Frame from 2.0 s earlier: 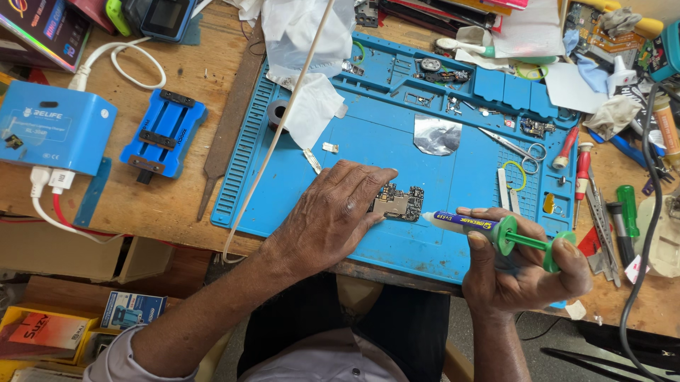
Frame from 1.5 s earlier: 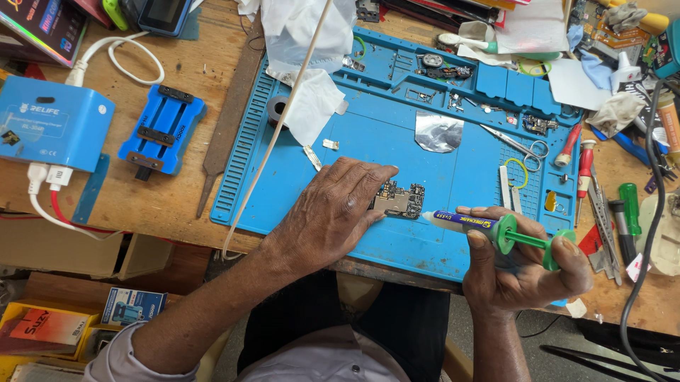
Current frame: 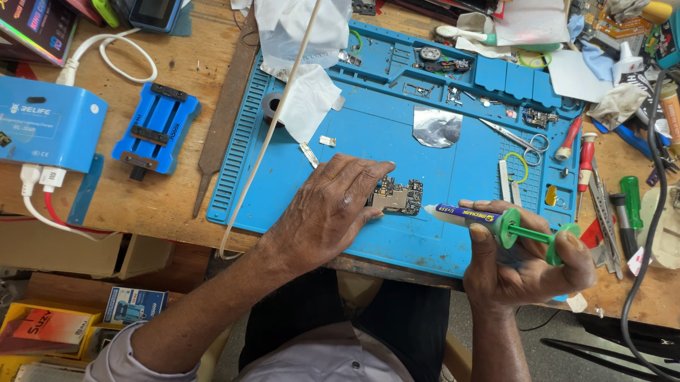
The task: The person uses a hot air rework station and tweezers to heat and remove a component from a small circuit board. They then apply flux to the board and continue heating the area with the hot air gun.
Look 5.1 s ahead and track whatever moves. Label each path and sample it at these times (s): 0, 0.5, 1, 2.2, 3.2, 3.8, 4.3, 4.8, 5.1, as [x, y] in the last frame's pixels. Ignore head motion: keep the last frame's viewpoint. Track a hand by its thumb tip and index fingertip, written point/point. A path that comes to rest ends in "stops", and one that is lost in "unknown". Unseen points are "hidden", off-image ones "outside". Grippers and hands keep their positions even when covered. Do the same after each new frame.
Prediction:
flux syringe with green plunger: [499, 225] [494, 228] [501, 226] [501, 223] [502, 224] [544, 211] outside outside outside
right hand: [478, 221]/[557, 235] [472, 226]/[544, 240] [479, 223]/[554, 238] [478, 218]/[551, 234] [478, 219]/[554, 232] [529, 211]/[630, 219] outside outside outside

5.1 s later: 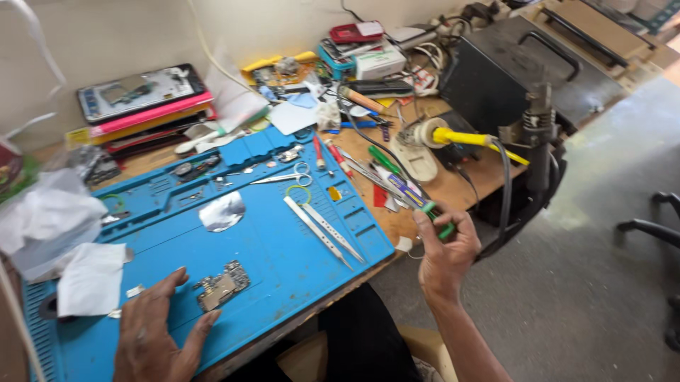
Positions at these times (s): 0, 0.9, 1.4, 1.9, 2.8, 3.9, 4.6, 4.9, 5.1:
flux syringe with green plunger: [421, 206] [368, 198] stops
black hot air gun: [539, 138] [539, 138] [519, 141] [674, 119] [416, 297] [280, 207] [221, 213] [224, 210] [224, 220]
left hand: [212, 315]/[179, 273] [207, 313]/[172, 269] [199, 299]/[172, 260] [168, 269]/[158, 243] outside/[355, 312] [185, 329]/[146, 289] [190, 335]/[161, 293] stops
right hand: [421, 214]/[437, 220] [460, 316]/[494, 290] [513, 178]/[527, 164] [626, 128]/[644, 121] [315, 267]/[317, 239] [151, 197]/[178, 181] [150, 234]/[175, 217] [159, 234]/[181, 216] [154, 237]/[180, 220]

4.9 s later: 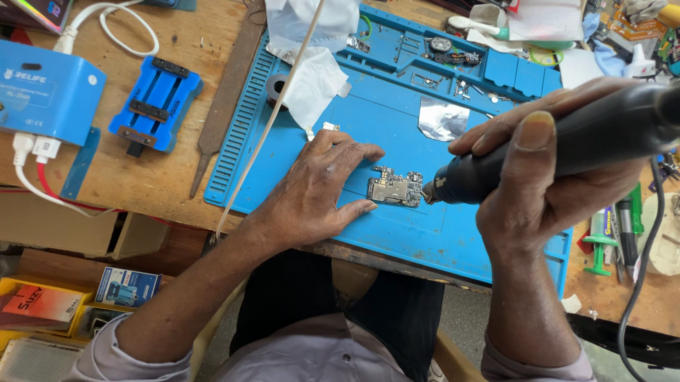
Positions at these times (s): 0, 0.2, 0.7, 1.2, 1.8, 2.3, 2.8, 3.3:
black hot air gun: [561, 143] [547, 153] [544, 154] [530, 158] [516, 159] [513, 159] [519, 155] [554, 186]
right hand: [527, 129]/[545, 119] [517, 127]/[540, 123] [516, 140]/[536, 129] [501, 141]/[523, 130] [480, 140]/[500, 129] [480, 139]/[502, 129] [488, 136]/[512, 127] [536, 165]/[559, 148]

